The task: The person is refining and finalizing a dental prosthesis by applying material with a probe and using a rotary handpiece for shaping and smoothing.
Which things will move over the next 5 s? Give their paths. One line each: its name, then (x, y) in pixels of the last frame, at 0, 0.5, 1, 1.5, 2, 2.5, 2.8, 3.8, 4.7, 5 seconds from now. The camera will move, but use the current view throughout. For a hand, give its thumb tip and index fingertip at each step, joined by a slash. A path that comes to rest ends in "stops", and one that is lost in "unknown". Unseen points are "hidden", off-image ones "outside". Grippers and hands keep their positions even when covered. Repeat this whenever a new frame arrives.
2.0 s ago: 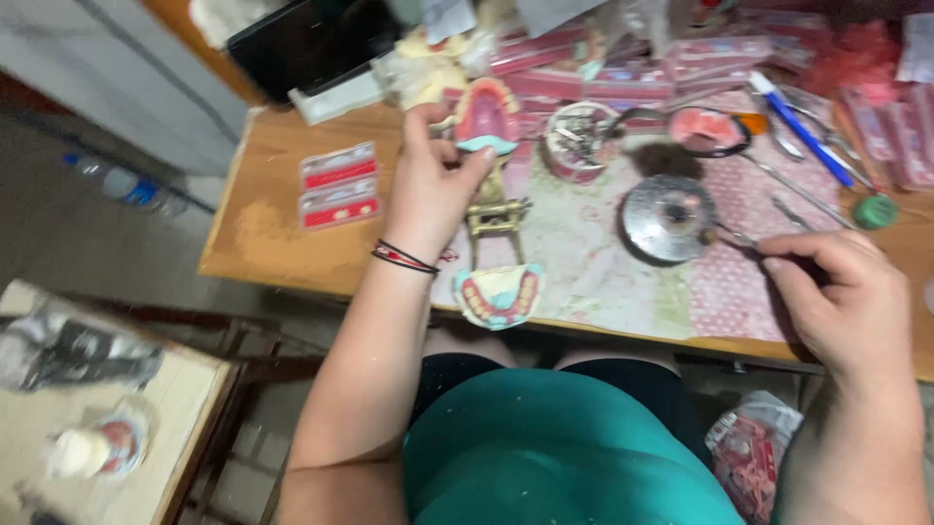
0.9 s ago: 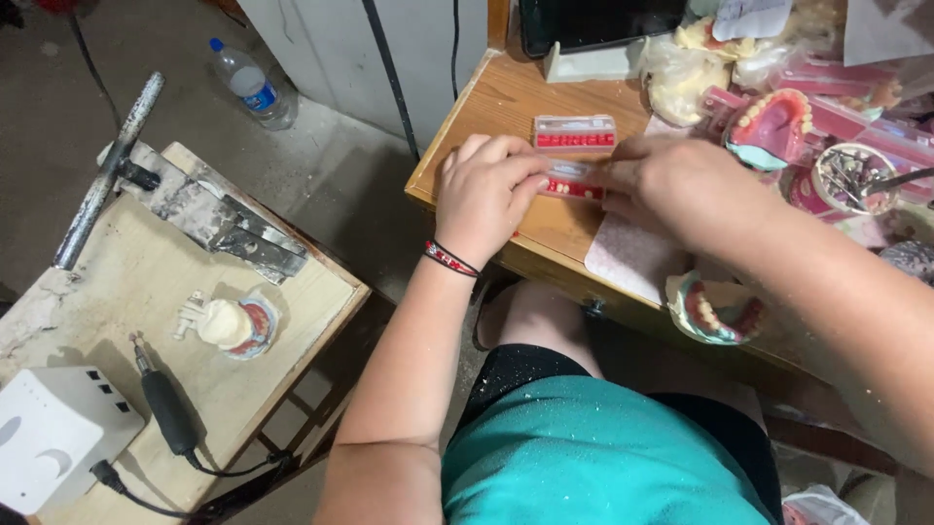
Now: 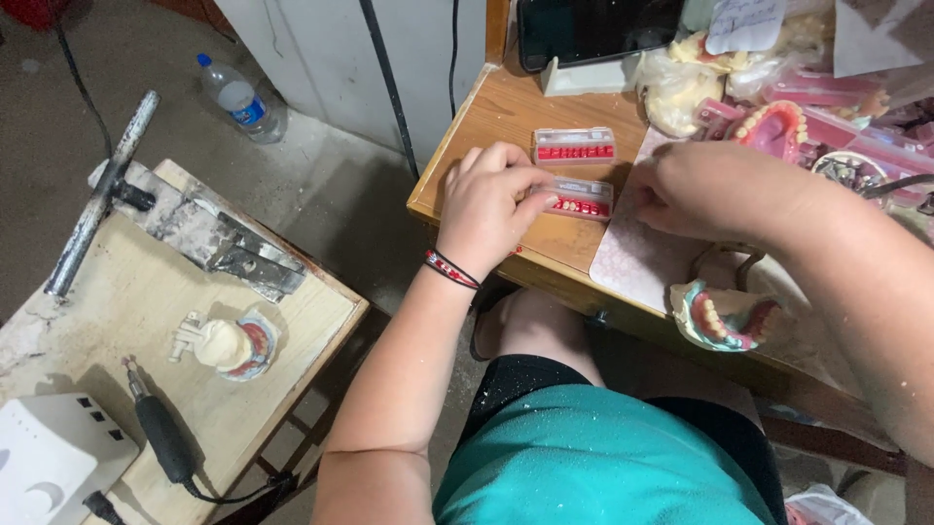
clear tooth case with red insert: (574, 144) (576, 137) (903, 460) hidden hidden hidden hidden hidden hidden hidden
black corded rotary handpiece: (161, 432) (161, 432) (161, 432) (161, 432) (161, 432) (161, 432) (161, 432) (145, 406) (365, 353) (382, 369)
left hand: (552, 196)/(550, 181) (558, 150)/(549, 129) (829, 371)/(848, 312) (602, 136)/(607, 121) (645, 199)/(635, 188) (663, 210)/(652, 215) (645, 342)/(643, 339) (214, 405)/(211, 400) (111, 471)/(140, 427) (104, 458)/(134, 393)
right hand: (645, 207)/(662, 220) (683, 173)/(675, 150) outside/(921, 425) outside (855, 419)/(866, 407) (784, 406)/(765, 388) (663, 353)/(628, 343) (389, 382)/(363, 366) (344, 325)/(340, 310) (361, 330)/(375, 334)

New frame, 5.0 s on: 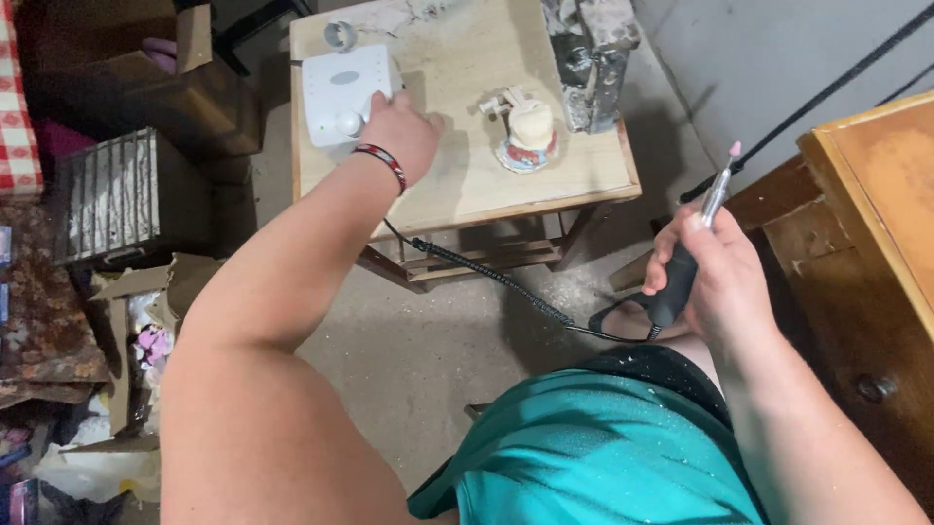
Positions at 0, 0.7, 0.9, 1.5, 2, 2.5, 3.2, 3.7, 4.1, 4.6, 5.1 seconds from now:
black corded rotary handpiece: (689, 255) (671, 295) (671, 297) (673, 297) (674, 288) (672, 290) stops
left hand: (398, 148)/(435, 124) (631, 283)/(628, 266) (637, 287)/(632, 272) (639, 282)/(637, 272) (633, 274)/(632, 265) (632, 275)/(630, 266) (634, 272)/(632, 266) (634, 277)/(631, 269) (635, 281)/(630, 272) stops
right hand: (685, 213)/(682, 227) (616, 287)/(641, 306) (615, 289)/(645, 306) (620, 292)/(633, 307) (617, 281)/(642, 302) (622, 282)/(643, 293) (624, 277)/(635, 300) (619, 279)/(642, 301) (623, 282)/(641, 306) (616, 283)/(645, 302) (614, 289)/(644, 299)

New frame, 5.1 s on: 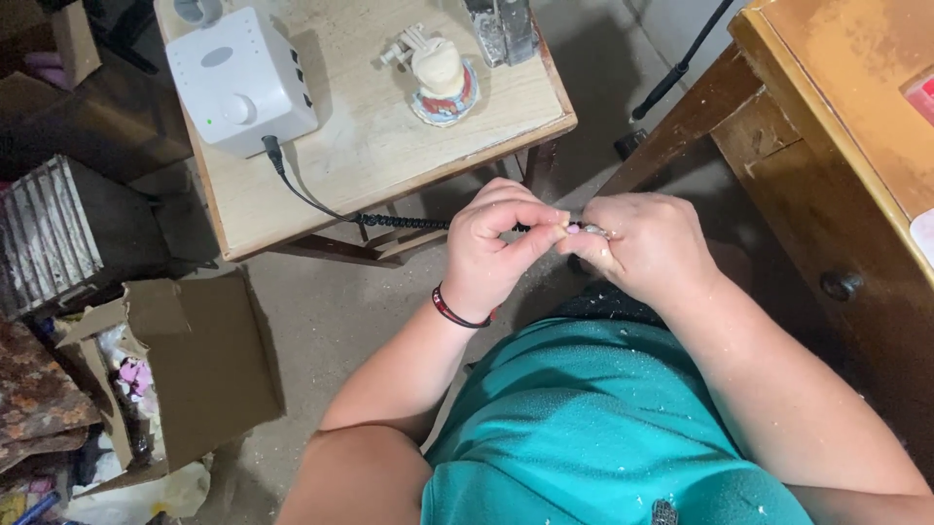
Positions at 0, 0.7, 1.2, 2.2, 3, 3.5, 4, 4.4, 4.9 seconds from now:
small artificial tooth: (560, 229) (567, 220) (566, 211) hidden hidden hidden hidden hidden hidden
black corded rotary handpiece: (610, 235) (609, 230) (624, 218) (632, 216) (640, 230) (383, 139) (330, 107) (343, 102) (343, 102)
left hand: (566, 226)/(560, 221) (573, 222)/(567, 209) (570, 212)/(563, 204) (507, 190)/(504, 194) (395, 174)/(399, 168) (415, 187)/(410, 179) (372, 135)/(376, 131) outside outside
right hand: (555, 236)/(593, 237) (563, 219)/(583, 241) (575, 213)/(585, 229) (593, 235)/(624, 198) (572, 223)/(606, 151) (601, 207)/(585, 147) outside outside outside

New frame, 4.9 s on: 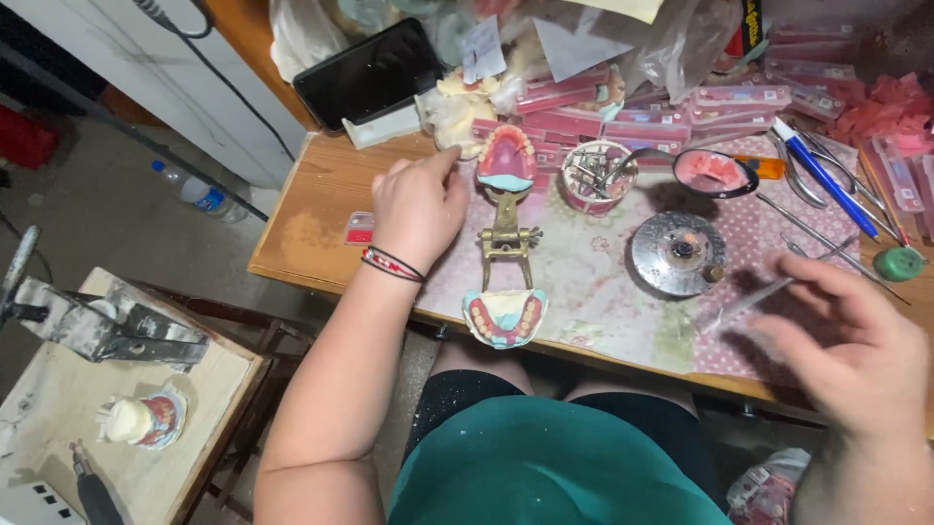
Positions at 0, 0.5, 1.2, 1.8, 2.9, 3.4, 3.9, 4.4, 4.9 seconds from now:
brass articulator with upper and lower dentures: (506, 239) (503, 233) (516, 263) (539, 314) stops
metal wax probe: (781, 284) (802, 282) (790, 284) (797, 283) (795, 283) (714, 310) stops
left hand: (454, 178)/(461, 157) (500, 169)/(484, 148) (539, 183)/(537, 154) (592, 257)/(607, 257) (593, 264)/(604, 258) (595, 265)/(609, 256) (594, 265)/(606, 257) stops
right hand: (754, 329)/(786, 269) (767, 270)/(752, 254) (786, 273)/(756, 266) (798, 268)/(767, 266) (798, 268)/(768, 267) (718, 311)/(686, 293) (719, 309)/(690, 299) (722, 312)/(694, 299) (726, 316)/(703, 301)

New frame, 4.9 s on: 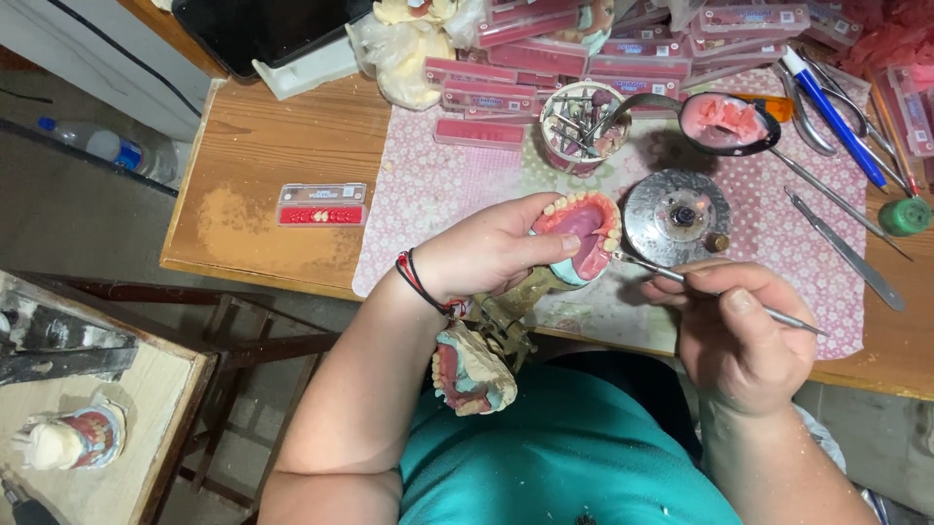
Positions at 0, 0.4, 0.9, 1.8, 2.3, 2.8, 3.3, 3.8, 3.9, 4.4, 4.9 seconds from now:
metal wax probe: (718, 295) (718, 296) (754, 298) (850, 191) (842, 183) (831, 191) (820, 184) (714, 291) (714, 296) (698, 301) (694, 303)
right hand: (728, 298)/(701, 280) (730, 300)/(700, 280) (742, 301)/(717, 279) (860, 178)/(815, 165) (857, 175)/(814, 159) (837, 184)/(795, 164) (855, 177)/(800, 161) (726, 292)/(690, 274) (726, 306)/(695, 284) (703, 321)/(683, 303) (704, 319)/(683, 304)

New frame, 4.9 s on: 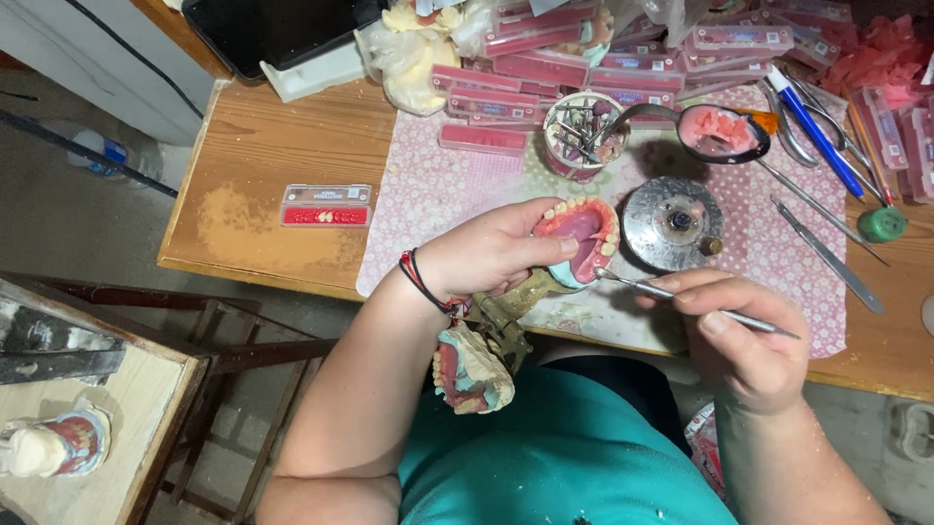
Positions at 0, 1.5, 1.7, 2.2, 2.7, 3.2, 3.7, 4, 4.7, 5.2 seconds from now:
brass articulator with upper and lower dentures: (508, 309) (506, 303) (500, 309) (328, 299) (238, 329) (253, 318) (439, 258) (471, 236) stops
metal wax probe: (698, 303) (887, 231) (837, 276) (770, 266) (762, 263) stops
left hand: (573, 246)/(579, 241) (565, 242)/(569, 238) (550, 239)/(550, 238) (285, 219)/(297, 204) (171, 268)/(171, 254) (181, 249)/(181, 221) (391, 187)/(391, 159) (424, 162)/(414, 130) (430, 172)/(387, 122) (432, 176)/(389, 127)
right hand: (704, 321)/(683, 307) (844, 273)/(863, 199) (796, 269)/(804, 250) (772, 256)/(782, 257) (444, 225)/(443, 208) (414, 175)/(411, 166) (504, 118)/(500, 104) (497, 130)/(506, 107) (445, 149)/(451, 115) (468, 141)/(467, 107)

